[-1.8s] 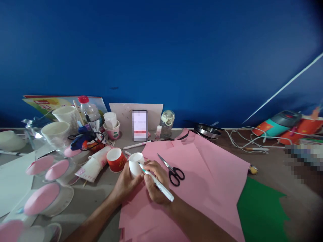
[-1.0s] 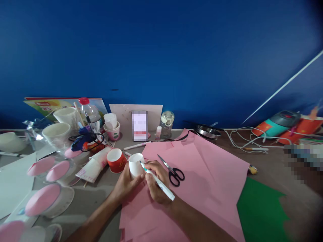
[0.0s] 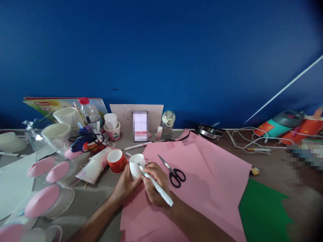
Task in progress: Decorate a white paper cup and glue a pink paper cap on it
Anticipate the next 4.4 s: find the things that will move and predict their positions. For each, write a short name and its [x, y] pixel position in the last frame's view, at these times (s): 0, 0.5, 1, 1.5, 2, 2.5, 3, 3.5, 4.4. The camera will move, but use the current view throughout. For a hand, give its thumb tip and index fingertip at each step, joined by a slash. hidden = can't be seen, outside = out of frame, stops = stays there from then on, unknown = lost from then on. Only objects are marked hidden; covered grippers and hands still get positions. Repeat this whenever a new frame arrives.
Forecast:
white marker with teal band: [156, 186] [156, 187] [158, 185] [157, 184] [161, 183] [161, 179] stops
left hand: [143, 173]/[139, 166] [143, 173]/[139, 167] [144, 173]/[138, 167] [144, 173]/[138, 166] [144, 173]/[138, 166] [143, 173]/[140, 166] [142, 174]/[142, 161] stops
right hand: [146, 179]/[143, 172] [145, 179]/[142, 173] [148, 177]/[144, 171] [148, 176]/[144, 171] [150, 174]/[146, 171] [151, 171]/[147, 168] stops

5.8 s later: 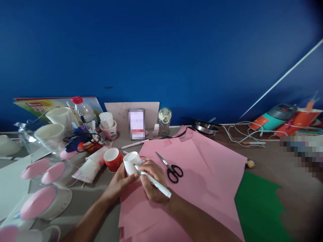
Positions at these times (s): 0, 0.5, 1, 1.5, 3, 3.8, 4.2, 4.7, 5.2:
white paper cup: [132, 163] [133, 165] [132, 164] [132, 165] [136, 162] [132, 159] [138, 157] [141, 155] [141, 154]
white marker with teal band: [153, 182] [157, 174] [155, 180] [156, 177] [152, 174] [145, 181] [153, 167] [157, 162] [155, 161]
left hand: [139, 171]/[139, 162] [138, 170]/[138, 160] [139, 171]/[138, 161] [138, 171]/[138, 158] [136, 167]/[138, 157] [136, 166]/[134, 155] [135, 165]/[134, 151] [135, 167]/[134, 154] [134, 168]/[133, 156]
right hand: [143, 175]/[138, 172] [148, 166]/[143, 166] [144, 173]/[140, 170] [146, 170]/[142, 167] [145, 169]/[143, 158] [140, 175]/[136, 163] [148, 162]/[147, 151] [151, 158]/[151, 147] [150, 158]/[151, 146]

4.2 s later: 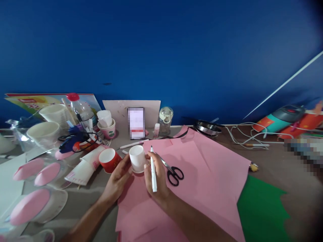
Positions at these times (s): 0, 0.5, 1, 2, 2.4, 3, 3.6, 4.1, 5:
white marker with teal band: [153, 170] [157, 164] [155, 164] stops
right hand: [148, 165]/[147, 154] [150, 160]/[151, 148] [149, 160]/[151, 148] [148, 161]/[150, 148] [147, 161]/[148, 149] stops

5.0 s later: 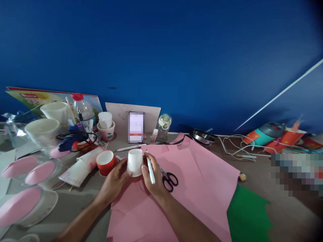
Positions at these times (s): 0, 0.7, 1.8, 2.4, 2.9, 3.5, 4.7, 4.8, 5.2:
white marker with teal band: [150, 168] [151, 167] [150, 168] [150, 168] [149, 168] [151, 185] [152, 182] stops
right hand: [143, 165]/[144, 153] [143, 165]/[144, 153] [142, 166]/[143, 154] [142, 166]/[143, 154] [141, 166]/[143, 153] [144, 183]/[135, 170] [144, 174]/[138, 172] stops

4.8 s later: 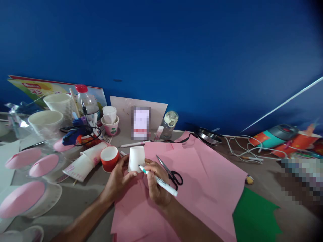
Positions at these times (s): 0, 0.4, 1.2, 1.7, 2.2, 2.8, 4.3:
white marker with teal band: [158, 181] [158, 180] [161, 175] [164, 168] [167, 168] [166, 166] [161, 161]
left hand: [139, 169]/[134, 155] [139, 171]/[133, 154] [140, 168]/[134, 154] [138, 166]/[134, 153] [138, 166]/[134, 154] [138, 165]/[129, 150] unknown
right hand: [150, 172]/[144, 170] [150, 172]/[143, 171] [154, 166]/[146, 168] [157, 160]/[151, 165] [160, 159]/[155, 166] [161, 156]/[160, 145] [156, 159]/[157, 151]

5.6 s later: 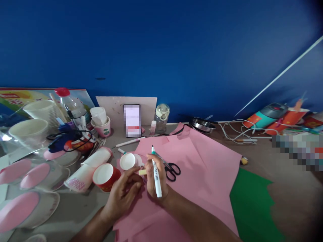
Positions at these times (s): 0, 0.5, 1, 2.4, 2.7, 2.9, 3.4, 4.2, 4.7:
white marker with teal band: [156, 173] [150, 176] [160, 166] [155, 165] [155, 165] [154, 165] [154, 163] [152, 167] [145, 183]
pale yellow marker cap: [143, 172] [139, 181] [132, 175] [132, 174] [133, 175] [134, 177] [136, 177] [157, 147] hidden
left hand: [139, 180]/[141, 169] [138, 182]/[140, 177] [133, 174]/[133, 173] [133, 172]/[137, 176] [132, 173]/[137, 180] [133, 177]/[137, 182] [136, 180]/[140, 182] [136, 177]/[138, 179] [136, 178]/[140, 179]
right hand: [149, 164]/[146, 156] [142, 169]/[138, 160] [153, 161]/[145, 163] [147, 160]/[147, 170] [147, 160]/[147, 170] [147, 160]/[147, 171] [148, 157]/[147, 170] [153, 156]/[145, 148] [137, 167]/[139, 161]

